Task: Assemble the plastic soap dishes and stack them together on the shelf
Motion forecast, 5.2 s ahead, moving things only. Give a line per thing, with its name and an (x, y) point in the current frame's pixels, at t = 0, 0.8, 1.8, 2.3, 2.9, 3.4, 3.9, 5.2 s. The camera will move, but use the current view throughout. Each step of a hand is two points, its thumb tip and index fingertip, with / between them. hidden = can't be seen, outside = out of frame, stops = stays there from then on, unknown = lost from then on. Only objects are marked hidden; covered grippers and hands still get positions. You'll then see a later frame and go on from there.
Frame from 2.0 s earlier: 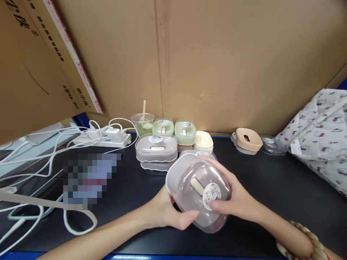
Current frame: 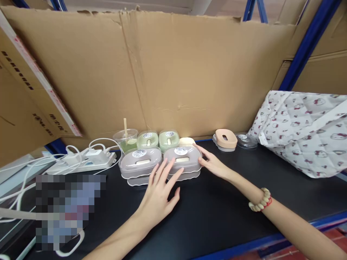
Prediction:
peach slotted soap dish shell: (226, 137) (212, 125) (183, 206) (164, 182) (183, 195) (187, 199) (186, 223) (172, 222)
cream soap dish tray: hidden hidden (207, 144) (176, 148) (181, 166) (187, 198) (186, 227) (177, 202)
gray slotted soap dish shell: (223, 147) (223, 147) (223, 147) (223, 147) (223, 147) (223, 147) (223, 139) (227, 144)
left hand: (174, 184)/(183, 169) (175, 191)/(180, 171) (175, 195)/(186, 199) (154, 180)/(171, 173) (181, 198)/(184, 191) (182, 194)/(183, 194) (180, 207)/(182, 207) (163, 175)/(182, 186)
right hand: (197, 157)/(191, 145) (213, 144)/(215, 136) (211, 152)/(210, 149) (191, 189)/(186, 185) (186, 190)/(181, 167) (188, 186)/(184, 170) (218, 141)/(218, 134) (240, 133)/(244, 131)

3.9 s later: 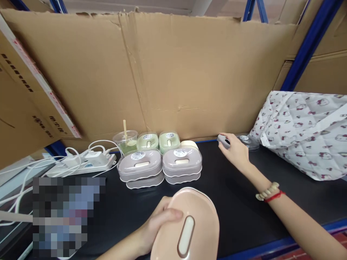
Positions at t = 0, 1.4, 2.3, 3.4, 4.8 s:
peach slotted soap dish shell: (187, 230) (172, 228) (171, 192) (191, 157) (151, 141)
cream soap dish tray: (187, 233) (177, 207) (173, 180) (193, 151) hidden
clear lid with sticker: (248, 142) (246, 139) (179, 194) (198, 152) (160, 128)
left hand: (180, 212)/(182, 212) (162, 180)/(182, 190) (173, 203)/(167, 162) (153, 181)/(139, 146) (154, 171)/(158, 163)
right hand: (219, 143)/(219, 136) (241, 135)/(245, 132) (191, 209)/(192, 157) (216, 148)/(205, 137) (185, 147)/(182, 143)

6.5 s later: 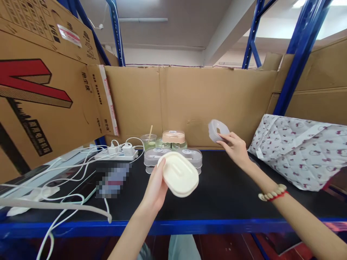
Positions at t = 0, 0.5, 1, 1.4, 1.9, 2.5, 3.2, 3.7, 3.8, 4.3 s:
gray slotted soap dish shell: (219, 131) (179, 154) (178, 146) (174, 145) (183, 147) (182, 149) (181, 142) (189, 152) (189, 152) (189, 149)
cream soap dish tray: (179, 174) (178, 153) (178, 145) (174, 143) hidden hidden (180, 141) hidden hidden hidden
clear lid with sticker: (248, 161) (248, 161) (248, 161) (240, 157) (185, 144) (183, 155) (183, 146) (190, 147) stops
left hand: (164, 159)/(170, 157) (176, 151)/(167, 145) (171, 138)/(170, 138) (163, 140)/(167, 137) (178, 137)/(175, 137) (181, 161)/(172, 139) (171, 135)/(167, 132) (184, 142)/(179, 140) (182, 142)/(181, 140) (177, 151)/(177, 145)
right hand: (216, 143)/(214, 138) (183, 159)/(186, 138) (201, 140)/(197, 139) (234, 157)/(238, 153) (190, 150)/(188, 140) (185, 167)/(184, 145) (189, 137)/(191, 127) (196, 139)/(192, 140) (195, 140)/(191, 140) (194, 157)/(194, 136)

